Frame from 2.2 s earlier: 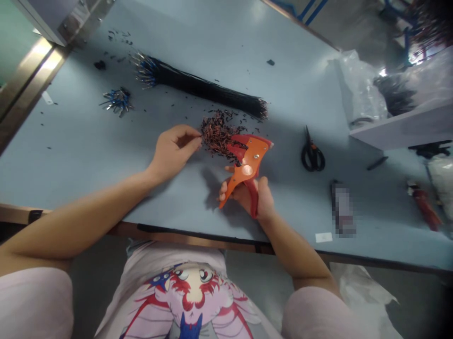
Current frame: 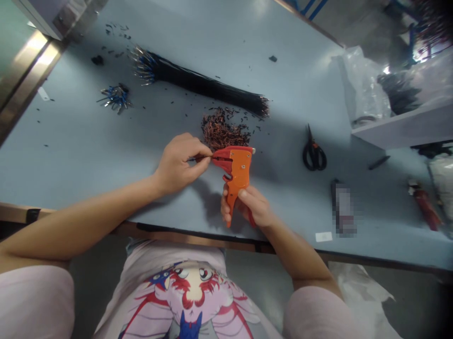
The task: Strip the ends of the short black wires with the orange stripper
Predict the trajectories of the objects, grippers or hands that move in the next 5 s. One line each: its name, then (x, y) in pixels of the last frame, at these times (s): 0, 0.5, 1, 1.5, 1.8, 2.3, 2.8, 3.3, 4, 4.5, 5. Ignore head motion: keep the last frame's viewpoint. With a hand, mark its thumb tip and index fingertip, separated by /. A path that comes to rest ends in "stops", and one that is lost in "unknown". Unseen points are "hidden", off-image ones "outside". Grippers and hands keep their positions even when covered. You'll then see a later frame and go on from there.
orange and red wire stripper: (239, 176) (243, 173) (242, 172) (236, 175) (242, 172) (209, 191) (209, 199) (209, 199) (209, 195) (247, 173) (242, 178)
short black wire: (210, 156) (212, 155) (211, 152) (207, 154) (210, 168) (187, 122) (224, 177) (206, 140) (200, 130) (195, 125) (210, 146)
left hand: (209, 156)/(210, 163) (211, 156)/(211, 160) (208, 153)/(209, 158) (204, 157)/(205, 159) (206, 167)/(205, 169) (187, 123)/(189, 128) (218, 176)/(217, 175) (204, 143)/(205, 146) (198, 134)/(198, 134) (193, 128)/(190, 132) (209, 148)/(206, 152)
right hand: (238, 190)/(225, 195) (246, 189)/(227, 191) (255, 194)/(224, 187) (249, 198)/(220, 183) (262, 182)/(227, 180) (215, 202)/(219, 178) (224, 190)/(229, 180) (249, 175)/(243, 170) (211, 206)/(217, 184) (248, 182)/(237, 169) (246, 186)/(225, 186)

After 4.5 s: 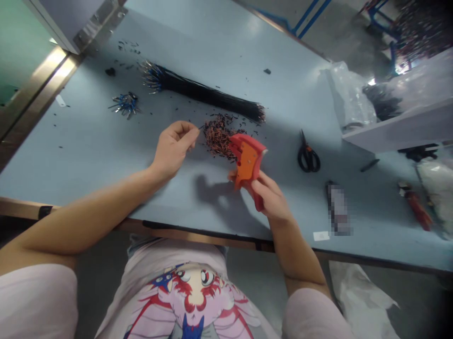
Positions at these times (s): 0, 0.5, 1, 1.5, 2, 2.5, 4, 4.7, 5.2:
orange and red wire stripper: (248, 169) (244, 173) (244, 173) (242, 175) (243, 175) (246, 174) (217, 193) stops
short black wire: (200, 129) (213, 147) (217, 154) (215, 156) (215, 158) (216, 154) hidden (210, 144) (229, 177)
left hand: (198, 132)/(195, 135) (212, 149)/(210, 153) (217, 156)/(215, 159) (212, 159)/(213, 162) (213, 159)/(213, 165) (212, 156)/(213, 158) (226, 188)/(226, 189) (209, 145)/(207, 145) (225, 176)/(225, 178)
right hand: (248, 180)/(237, 170) (247, 183)/(226, 185) (248, 187)/(227, 189) (245, 187)/(228, 191) (244, 187)/(230, 193) (264, 194)/(228, 189) (236, 193)/(232, 198) (251, 170)/(244, 157) (233, 185)/(234, 178)

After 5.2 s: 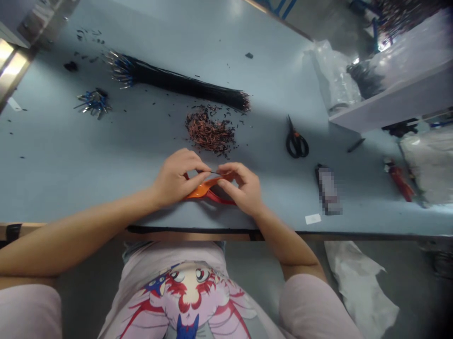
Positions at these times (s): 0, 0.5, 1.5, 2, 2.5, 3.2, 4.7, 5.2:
orange and red wire stripper: (205, 189) (205, 189) (232, 163) (221, 165) (224, 165) (223, 167) stops
short black wire: (214, 172) (207, 160) (179, 119) (191, 138) (197, 145) (200, 148) (208, 176) (209, 177)
left hand: (209, 171)/(210, 173) (202, 161)/(203, 164) (177, 128)/(176, 131) (189, 139)/(186, 142) (198, 148)/(194, 149) (197, 153)/(199, 153) (211, 175)/(218, 172) (211, 177)/(216, 176)
right hand: (219, 179)/(219, 172) (239, 166)/(236, 171) (236, 184)/(225, 167) (227, 175)/(212, 178) (230, 173)/(213, 179) (231, 177)/(212, 182) (229, 186)/(210, 191) (229, 184)/(216, 192)

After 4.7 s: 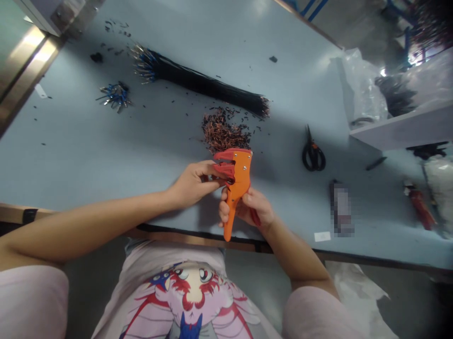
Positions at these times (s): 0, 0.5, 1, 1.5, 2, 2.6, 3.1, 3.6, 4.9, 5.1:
orange and red wire stripper: (240, 180) (241, 179) (241, 180) (240, 180) (242, 180) (241, 174) (258, 169) (242, 165) (226, 182) (230, 179)
short black wire: (222, 182) (223, 182) (222, 183) (222, 183) (222, 183) (220, 167) (224, 164) (219, 167) hidden hidden
left hand: (225, 181)/(233, 179) (225, 183)/(231, 182) (225, 183)/(231, 184) (225, 184)/(232, 182) (228, 184)/(233, 180) (219, 169)/(221, 170) (220, 166)/(219, 166) (211, 171)/(220, 170) (226, 177)/(216, 173) (223, 181)/(218, 173)
right hand: (244, 196)/(223, 197) (244, 193)/(228, 199) (243, 196)/(229, 201) (241, 196)/(229, 203) (240, 197)/(232, 205) (245, 173)/(233, 188) (280, 172)/(243, 177) (240, 182)/(244, 165) (237, 191)/(240, 170) (240, 189)/(245, 168)

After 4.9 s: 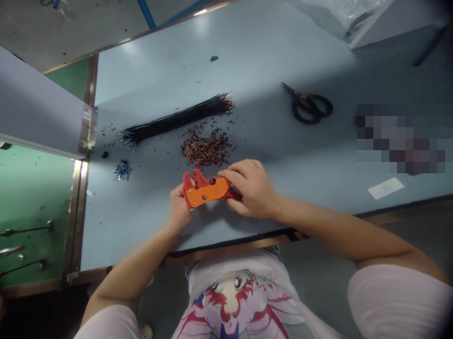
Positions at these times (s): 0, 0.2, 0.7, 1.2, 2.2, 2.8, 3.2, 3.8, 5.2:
orange and red wire stripper: (212, 192) (213, 189) (215, 191) (218, 192) (220, 192) (234, 157) (230, 168) (226, 173) (222, 177)
left hand: (207, 189)/(203, 188) (209, 193)/(204, 187) (209, 194)/(208, 186) (212, 196)/(210, 189) (215, 197)/(211, 192) (191, 175)/(191, 173) (193, 175)/(196, 177) (193, 174)/(197, 179) (189, 178)/(193, 173)
right hand: (228, 194)/(218, 176) (227, 192)/(220, 173) (226, 191)/(216, 168) (224, 190)/(222, 178) (229, 186)/(231, 184) (231, 175)/(234, 170) (229, 179)/(223, 179) (224, 181)/(219, 182) (218, 181)/(215, 187)

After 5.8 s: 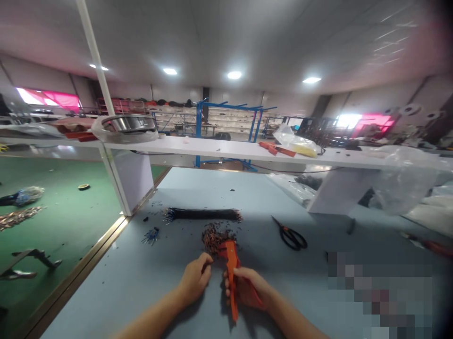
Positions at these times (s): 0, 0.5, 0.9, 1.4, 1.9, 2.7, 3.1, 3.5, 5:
orange and red wire stripper: (232, 268) (235, 269) (237, 270) (236, 276) (236, 268) (232, 273) (231, 275) (232, 276) (242, 259)
right hand: (233, 272)/(225, 278) (235, 276)/(227, 278) (239, 277)/(227, 280) (237, 295)/(225, 290) (235, 281)/(227, 280) (233, 287)/(225, 291) (233, 288)/(226, 294) (231, 286)/(227, 297) (240, 266)/(237, 274)

